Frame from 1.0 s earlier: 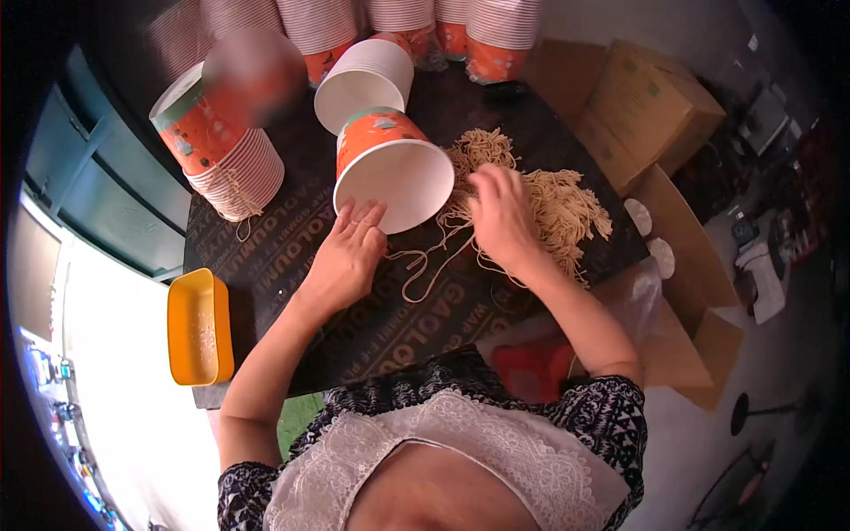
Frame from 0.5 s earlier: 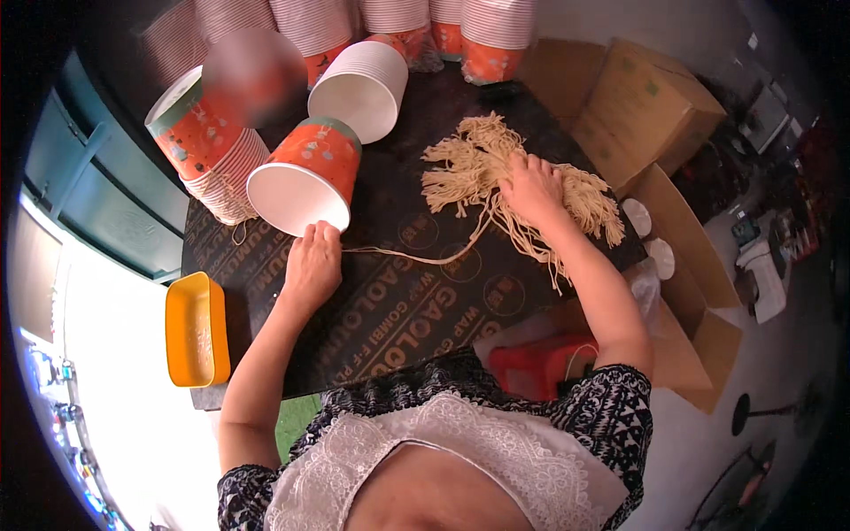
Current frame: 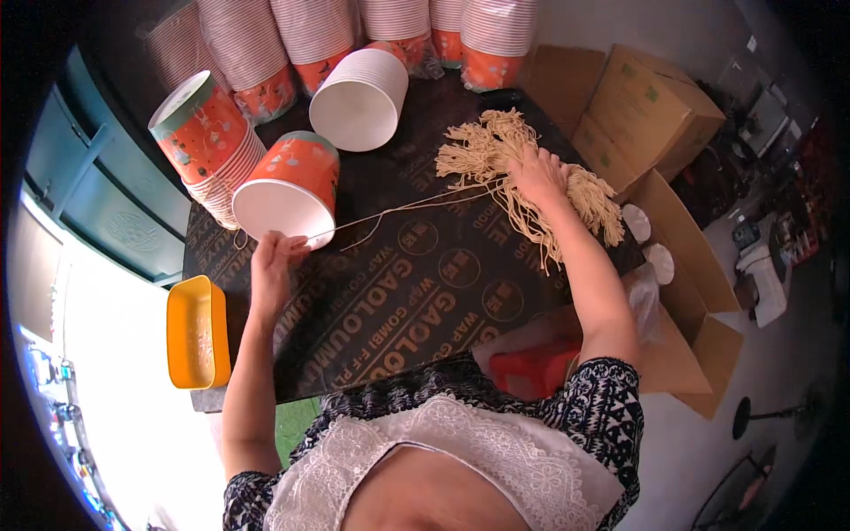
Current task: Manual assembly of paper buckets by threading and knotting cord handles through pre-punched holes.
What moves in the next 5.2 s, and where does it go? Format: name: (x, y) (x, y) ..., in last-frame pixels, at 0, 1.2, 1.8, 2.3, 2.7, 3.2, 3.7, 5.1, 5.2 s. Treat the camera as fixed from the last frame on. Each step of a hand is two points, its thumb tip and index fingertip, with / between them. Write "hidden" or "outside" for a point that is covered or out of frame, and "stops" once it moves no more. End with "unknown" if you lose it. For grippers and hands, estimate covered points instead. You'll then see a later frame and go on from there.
orange paper bucket: (288, 191) (376, 158) stops
bundle of beige cords: (526, 175) (520, 191) (521, 188) (515, 187) (519, 181) (523, 181) (520, 192) (531, 187) (533, 186)
single beige cord: (385, 212) (379, 239) (371, 253) stops
left hand: (287, 238)/(291, 241) (365, 279)/(370, 265) (512, 232)/(519, 209) (500, 246)/(501, 214) (481, 208)/(457, 214) (549, 265)/(552, 253) (494, 208)/(483, 205) (475, 229)/(482, 223) (465, 209)/(473, 202)
right hand: (513, 162)/(530, 149) (550, 184)/(562, 171) (543, 174)/(539, 174) (512, 157)/(529, 141) (527, 152)/(540, 139) (522, 152)/(536, 146) (509, 148)/(533, 138) (525, 215)/(518, 210) (518, 212)/(513, 203)

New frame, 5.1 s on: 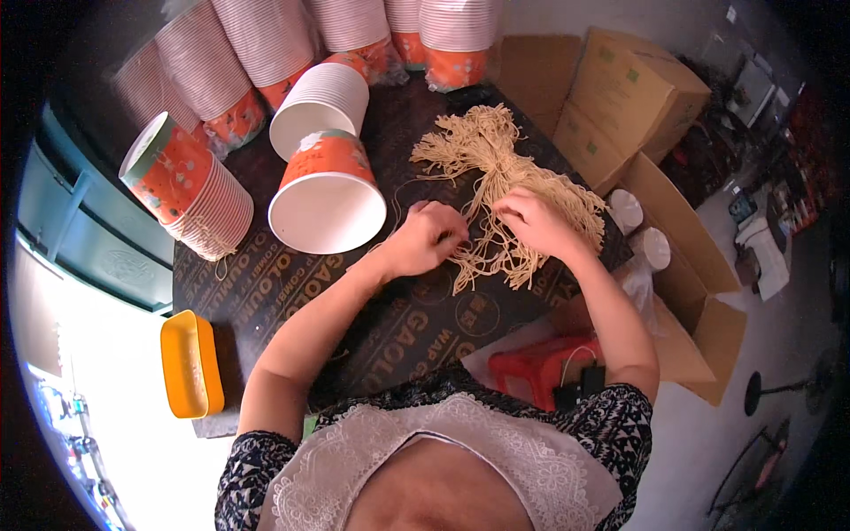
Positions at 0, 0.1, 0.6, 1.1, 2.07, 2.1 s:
left hand: (453, 236)/(460, 230) (441, 216)/(448, 208) (442, 220)/(443, 217) (433, 234)/(420, 232) (425, 243)/(424, 239) (423, 239)/(421, 236)
right hand: (506, 215)/(498, 210) (498, 212)/(491, 204) (474, 224)/(477, 221) (501, 230)/(505, 237) (472, 237)/(473, 233) (476, 235)/(477, 233)

